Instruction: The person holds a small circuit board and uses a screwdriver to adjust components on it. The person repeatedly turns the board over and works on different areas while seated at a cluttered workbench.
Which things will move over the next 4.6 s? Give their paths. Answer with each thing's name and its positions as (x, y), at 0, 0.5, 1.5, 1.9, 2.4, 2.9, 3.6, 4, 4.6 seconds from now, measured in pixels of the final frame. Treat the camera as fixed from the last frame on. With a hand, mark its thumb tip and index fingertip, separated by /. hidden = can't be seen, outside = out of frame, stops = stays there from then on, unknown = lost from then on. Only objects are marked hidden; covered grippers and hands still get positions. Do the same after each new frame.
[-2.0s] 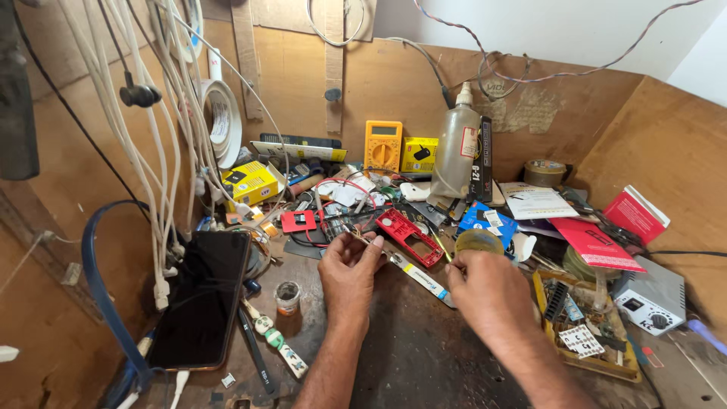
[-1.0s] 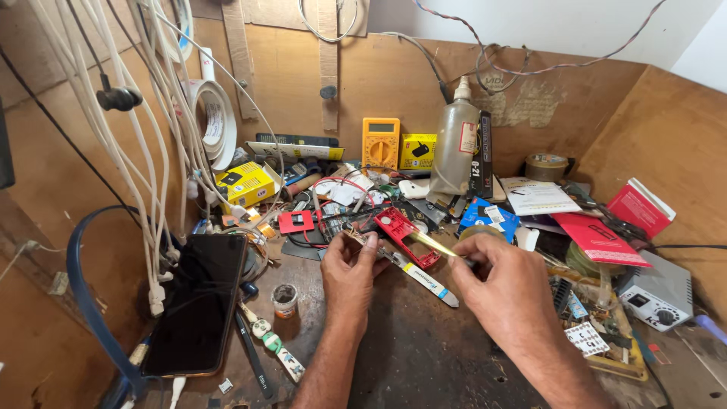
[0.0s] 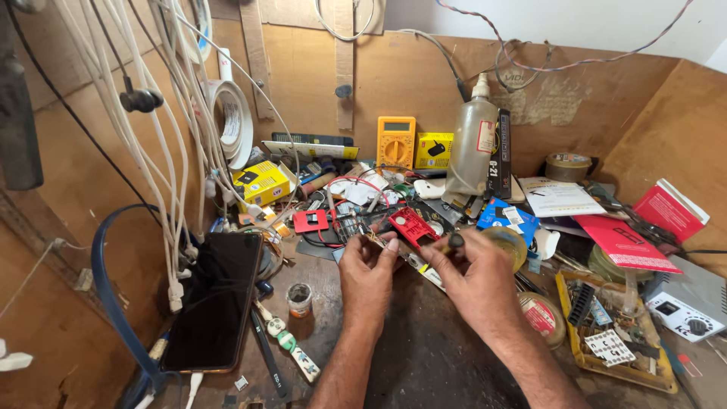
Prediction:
gold screwdriver with black cap: (437, 247) (458, 256) (441, 270) (425, 289) (444, 271) (443, 271) (430, 283) (446, 272) (453, 267)
right hand: (426, 254)/(435, 254) (435, 258)/(434, 251) (420, 269)/(423, 260) (411, 283)/(416, 270) (420, 269)/(423, 262) (421, 270)/(423, 265) (411, 278)/(414, 265) (425, 263)/(427, 255) (424, 266)/(426, 258)

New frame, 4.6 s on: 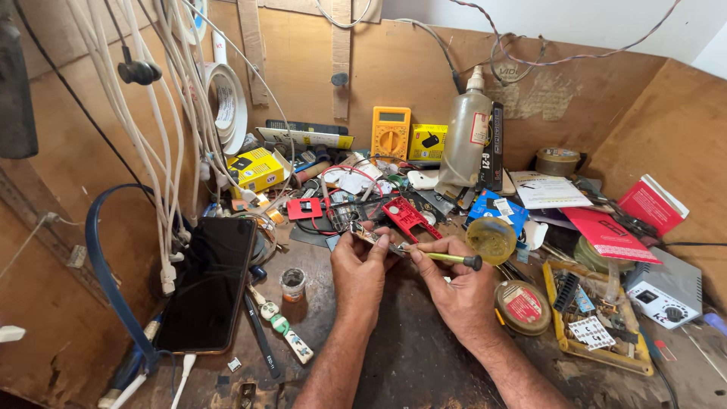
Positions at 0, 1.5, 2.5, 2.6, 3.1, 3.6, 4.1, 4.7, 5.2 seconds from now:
small phone circuit board: (378, 241) (380, 239) (384, 236) (386, 237) (390, 240) (393, 243) (395, 243) (398, 243) (393, 248)
gold screwdriver with black cap: (444, 258) (431, 267) (465, 249) (470, 244) (457, 221) (435, 250) (432, 237) stops
yellow and black screwdriver: (499, 315) (499, 315) (499, 315) (499, 315) (499, 315) (499, 315) (499, 315) (499, 315) (491, 297)
left hand: (383, 237)/(374, 226) (385, 239)/(375, 224) (383, 234)/(377, 215) (380, 233)/(377, 213) (350, 220)/(378, 214) (371, 224)/(384, 215) (375, 224)/(393, 218) (370, 223)/(387, 221) (391, 250)/(391, 225)
right hand: (416, 257)/(418, 249) (407, 265)/(409, 257) (437, 242)/(441, 237) (440, 238)/(443, 234) (440, 236)/(446, 236) (430, 254)/(441, 252) (419, 246)/(430, 238) (405, 263)/(421, 233) (432, 244)/(446, 232)

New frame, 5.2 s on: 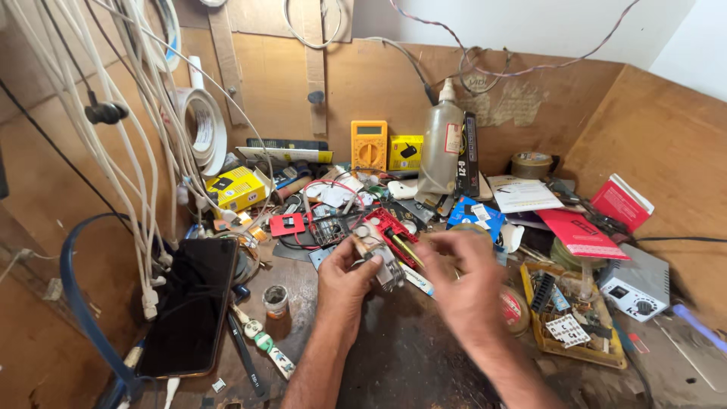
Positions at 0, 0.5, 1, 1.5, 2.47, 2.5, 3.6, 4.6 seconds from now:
small phone circuit board: (379, 258) (370, 270) (360, 259) (363, 263) (375, 273) stops
yellow and black screwdriver: (474, 304) (467, 291) (467, 287) (467, 294) (430, 237) (430, 239) (422, 247) (424, 257)
left hand: (378, 260)/(376, 235) (365, 266)/(366, 252) (357, 255)/(342, 238) (359, 254)/(354, 245) (371, 264)/(369, 246) stops
right hand: (416, 252)/(429, 239) (457, 297)/(479, 290) (462, 291)/(480, 293) (457, 268)/(454, 251) (415, 246)/(409, 239) (415, 247)/(408, 239) (406, 256)/(404, 250) (408, 264)/(407, 256)

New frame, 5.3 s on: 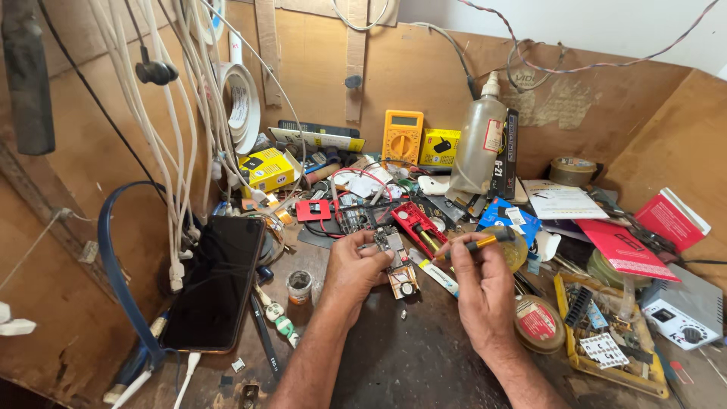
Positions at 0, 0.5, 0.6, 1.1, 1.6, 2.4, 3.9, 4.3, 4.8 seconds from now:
yellow and black screwdriver: (474, 244) (434, 231) (430, 237) (429, 236) (425, 237) (454, 246) (453, 252) (438, 236) (431, 239)
left hand: (393, 253)/(388, 240) (385, 243)/(374, 232) (387, 243)/(375, 233) (389, 243)/(374, 233) (389, 244)/(374, 235) (386, 244)/(374, 230) stops
right hand: (458, 247)/(453, 245) (422, 241)/(419, 240) (412, 246)/(414, 245) (410, 251)/(415, 251) (404, 248)/(405, 253) (428, 247)/(430, 240) (428, 251)/(429, 245) (424, 238)/(423, 242) (412, 247)/(416, 249)

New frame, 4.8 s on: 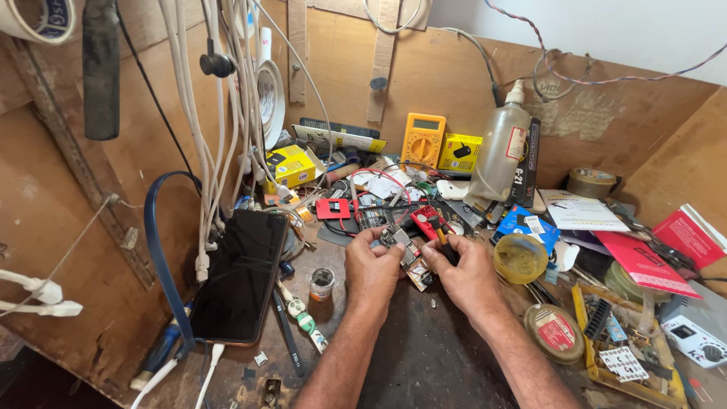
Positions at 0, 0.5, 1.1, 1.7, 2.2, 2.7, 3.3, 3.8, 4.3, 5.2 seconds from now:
yellow and black screwdriver: (444, 242) (444, 241) (435, 236) (433, 238) (439, 244) (453, 245) (426, 274) (421, 279) (455, 251) (431, 238)
right hand: (426, 249)/(428, 252) (425, 250)/(430, 252) (412, 247)/(419, 254) (411, 248)/(416, 250) (416, 251)/(422, 257) (435, 244)/(435, 240) (430, 284)/(422, 235) (429, 286)/(418, 245) (435, 250)/(437, 242) (410, 248)/(417, 254)

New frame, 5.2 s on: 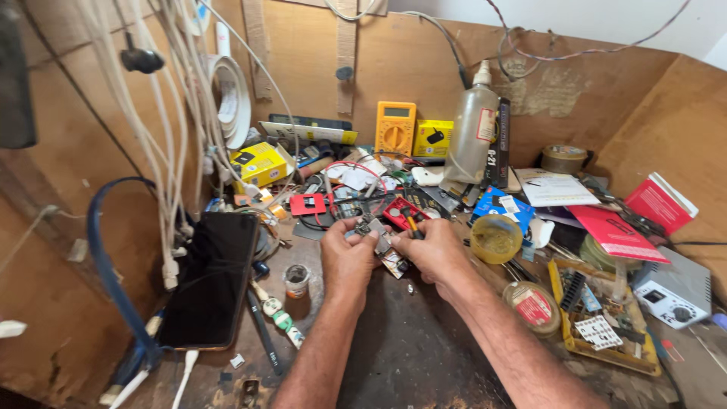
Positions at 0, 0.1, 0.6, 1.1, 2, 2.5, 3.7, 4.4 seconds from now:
small phone circuit board: (383, 245) (384, 246) (385, 245) (385, 248) (395, 252) (397, 252) (394, 246) (407, 234)
yellow and black screwdriver: (413, 227) (411, 225) (439, 233) (449, 245) (440, 253) (441, 252) (439, 251) (424, 271)
left hand: (377, 231)/(366, 218) (375, 232)/(366, 218) (374, 229)/(366, 217) (375, 232)/(367, 219) (391, 237)/(387, 214) (393, 237)/(389, 213) (384, 230)/(379, 210) (377, 214)/(386, 192)
right hand: (393, 240)/(401, 245) (392, 240)/(400, 244) (418, 247)/(426, 256) (430, 251)/(438, 250) (413, 259)/(416, 257) (414, 259)/(418, 255) (409, 257)/(416, 260) (417, 257)/(425, 244)

